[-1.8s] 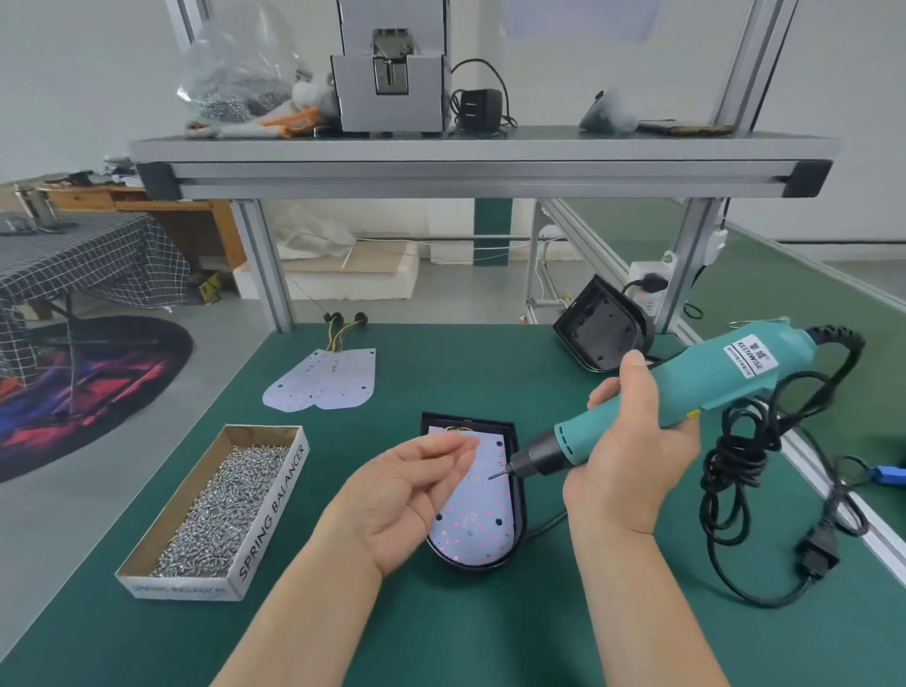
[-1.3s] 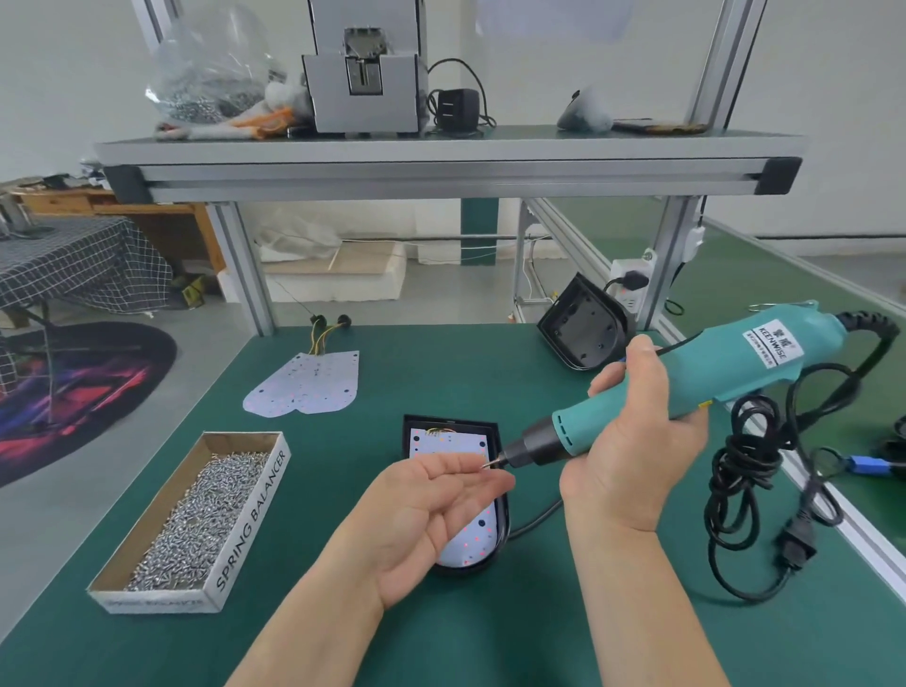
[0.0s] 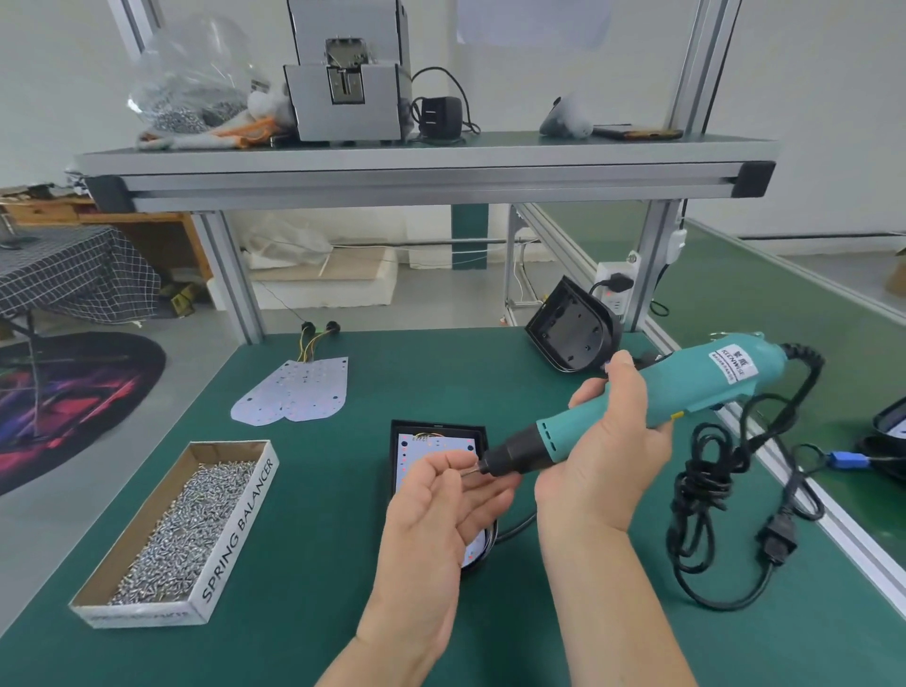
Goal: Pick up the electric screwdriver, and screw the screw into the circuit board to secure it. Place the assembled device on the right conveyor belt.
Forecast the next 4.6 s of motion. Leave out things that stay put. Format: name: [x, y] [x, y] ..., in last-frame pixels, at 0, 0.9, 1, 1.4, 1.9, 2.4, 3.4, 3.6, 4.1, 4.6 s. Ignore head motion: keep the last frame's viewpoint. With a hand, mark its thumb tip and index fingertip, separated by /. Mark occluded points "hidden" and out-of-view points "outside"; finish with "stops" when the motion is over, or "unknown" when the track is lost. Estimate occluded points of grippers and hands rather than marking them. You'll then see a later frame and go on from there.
teal electric screwdriver: [644, 399] [476, 333] [455, 335] [443, 340] [424, 340] [578, 331] [679, 418] [675, 435] stops
assembled black casing with circuit board and cable: [436, 456] [443, 502] [440, 502] [439, 502] [439, 502] [443, 500] [447, 491] [448, 491] [460, 494] [552, 477]
small silver screw: [469, 473] [415, 434] [408, 438] hidden hidden hidden hidden hidden hidden hidden
left hand: [449, 471]/[478, 464] [431, 488]/[428, 492] [430, 487]/[426, 492] [432, 483]/[428, 489] [430, 484]/[424, 495] [429, 487]/[422, 488] [430, 486]/[426, 481] [432, 485]/[427, 479] [441, 485]/[441, 474] [500, 434]/[524, 458]
right hand: [611, 362]/[616, 382] [458, 317]/[468, 339] [437, 324]/[450, 348] [423, 334]/[438, 355] [406, 337]/[422, 359] [561, 305]/[571, 324] [626, 404]/[651, 377] [601, 420]/[611, 404] [592, 432]/[588, 447] [588, 470]/[595, 464]

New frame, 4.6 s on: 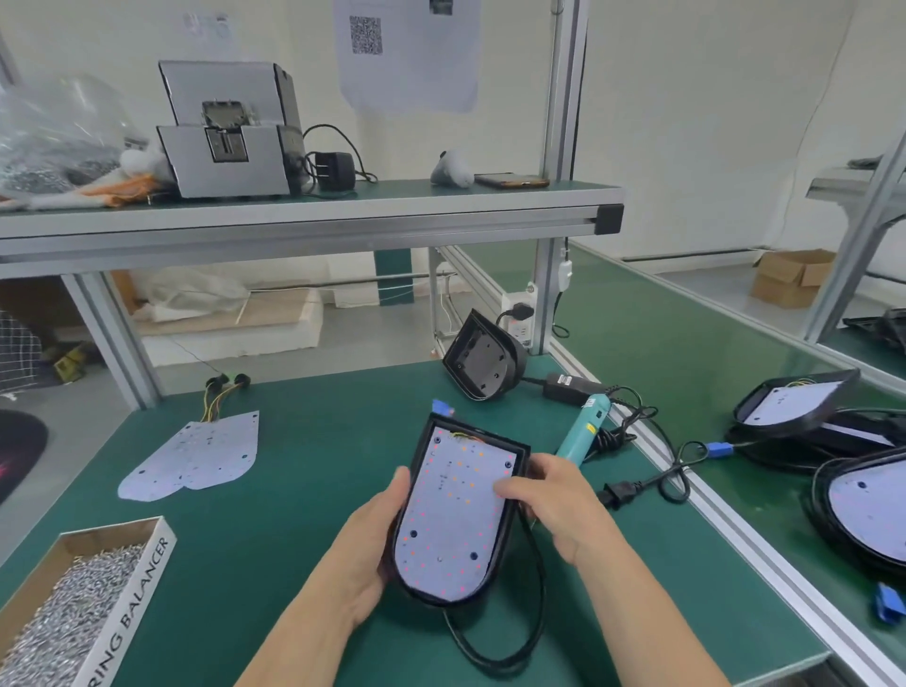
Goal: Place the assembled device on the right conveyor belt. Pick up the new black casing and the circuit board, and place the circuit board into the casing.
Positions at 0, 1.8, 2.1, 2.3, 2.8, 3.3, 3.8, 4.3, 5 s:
assembled black casing with circuit board and cable: [457, 509] hidden hidden outside outside hidden hidden hidden hidden
black plastic casing: [481, 357] [481, 357] [481, 357] [481, 357] [481, 357] [481, 357] [453, 379] [390, 446] [346, 491]

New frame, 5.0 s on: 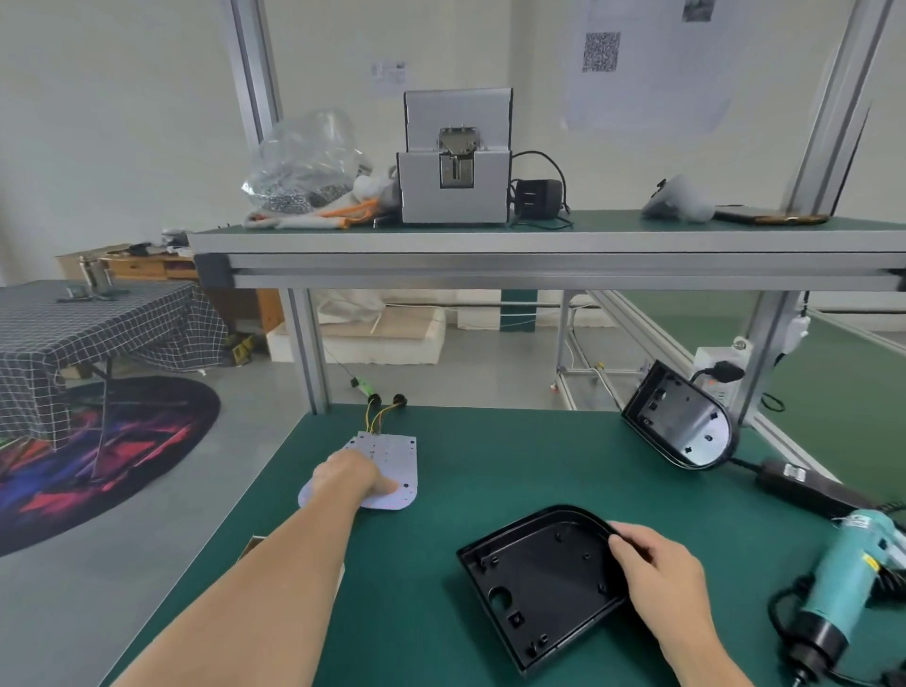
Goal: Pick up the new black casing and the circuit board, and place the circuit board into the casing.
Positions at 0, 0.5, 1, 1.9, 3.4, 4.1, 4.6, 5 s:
black plastic casing: [545, 581] [558, 599] hidden hidden outside outside outside hidden
white LED circuit board with cable: [386, 470] [447, 462] [609, 683] [441, 387] [483, 486] [483, 523] [477, 567] [493, 628]
left hand: [395, 482]/[357, 474] [426, 481]/[439, 475] [549, 660]/[583, 650] [439, 416]/[461, 396] [479, 504]/[490, 488] [463, 530]/[491, 507] [460, 600]/[492, 561] [470, 548]/[495, 539]
right hand: [610, 538]/[596, 526] [613, 540]/[602, 532] [550, 483]/[542, 432] [595, 475]/[585, 491] [594, 481]/[614, 470] [617, 538]/[604, 566] [631, 376]/[591, 357] [529, 407]/[529, 408]

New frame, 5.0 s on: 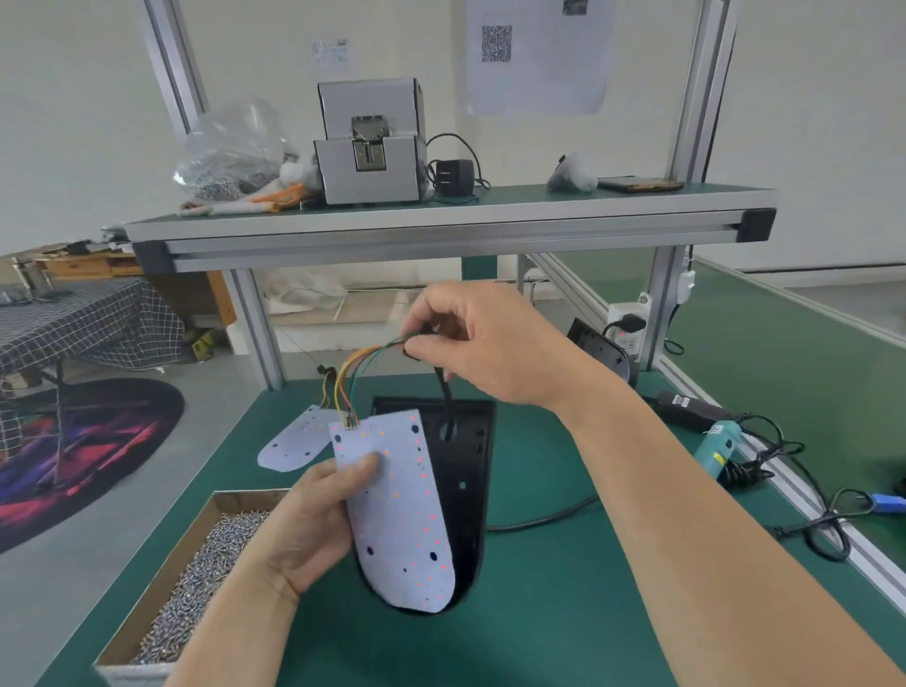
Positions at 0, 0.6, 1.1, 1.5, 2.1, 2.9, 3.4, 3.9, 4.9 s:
black plastic casing: [439, 503] [388, 479] [418, 451] [445, 459] [453, 472] [446, 477] [425, 465] [410, 468] [458, 470]
white LED circuit board with cable: [396, 510] [408, 480] [407, 493] [432, 503] [423, 506] [396, 517] [409, 520] [418, 509] [435, 514]
left hand: [383, 460]/[407, 454] [384, 443]/[405, 427] [390, 461]/[411, 440] [426, 482]/[440, 463] [420, 474]/[436, 454] [382, 477]/[402, 473] [406, 453]/[411, 471] [394, 434]/[423, 446] [410, 441]/[419, 407]
right hand: [414, 342]/[414, 343] [445, 391]/[442, 393] [447, 403]/[451, 358] [472, 412]/[477, 401] [455, 424]/[459, 422] [460, 361]/[433, 424] [496, 349]/[488, 386] [443, 421]/[453, 436] [474, 393]/[436, 421]

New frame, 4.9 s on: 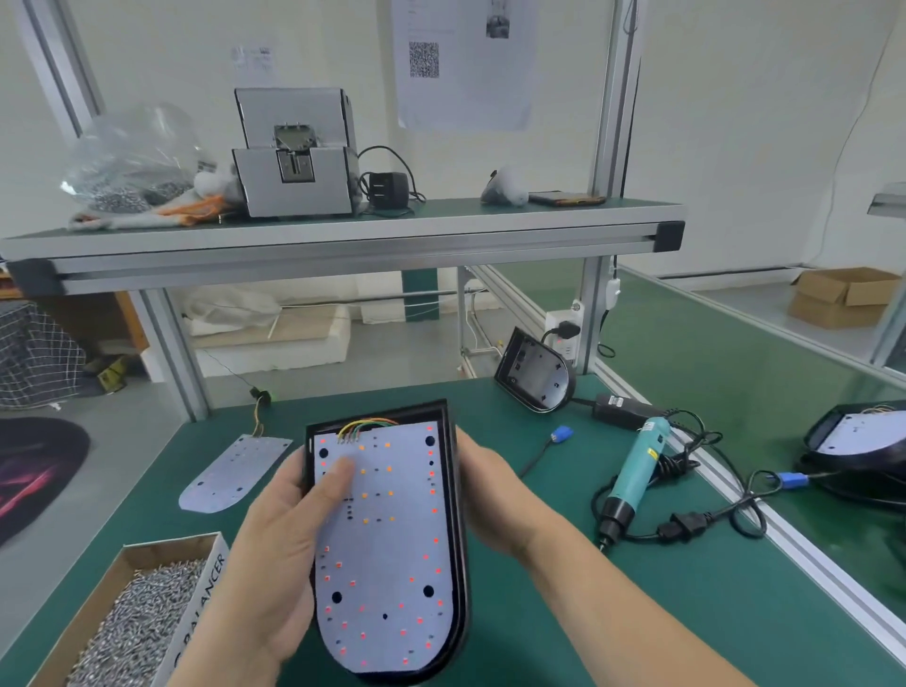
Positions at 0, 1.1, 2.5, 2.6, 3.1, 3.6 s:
black plastic casing: [388, 538] [428, 511] [402, 549] [398, 544] [362, 534] [361, 600]
white LED circuit board with cable: [382, 545] [425, 512] [400, 546] [396, 541] [375, 547] hidden
left hand: [351, 469]/[361, 431] [390, 500]/[377, 439] [390, 463]/[372, 439] [385, 466]/[362, 444] [334, 509]/[335, 485] [400, 529]/[414, 440]
right hand: [418, 411]/[379, 444] [468, 413]/[447, 417] [427, 438]/[419, 448] [423, 444]/[426, 459] [444, 479]/[440, 457] [384, 481]/[392, 484]

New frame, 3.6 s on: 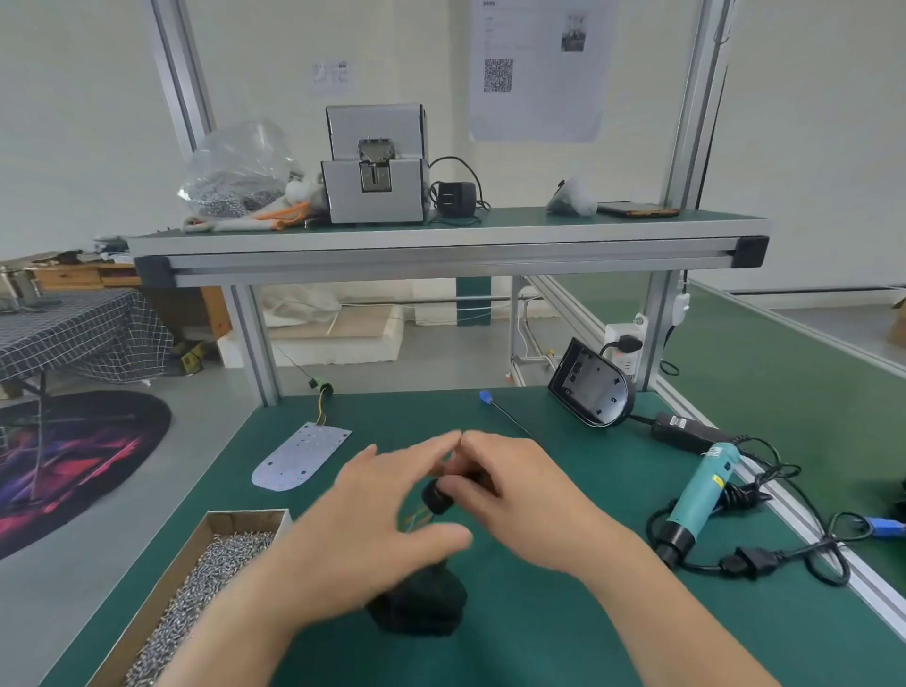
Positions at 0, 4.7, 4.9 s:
black plastic casing: [418, 588] [430, 552] [404, 511]
left hand: [460, 525]/[476, 442] [446, 483]/[455, 506] [401, 464]/[417, 474]
right hand: [444, 478]/[451, 482] [471, 494]/[481, 468] [474, 516]/[482, 472]

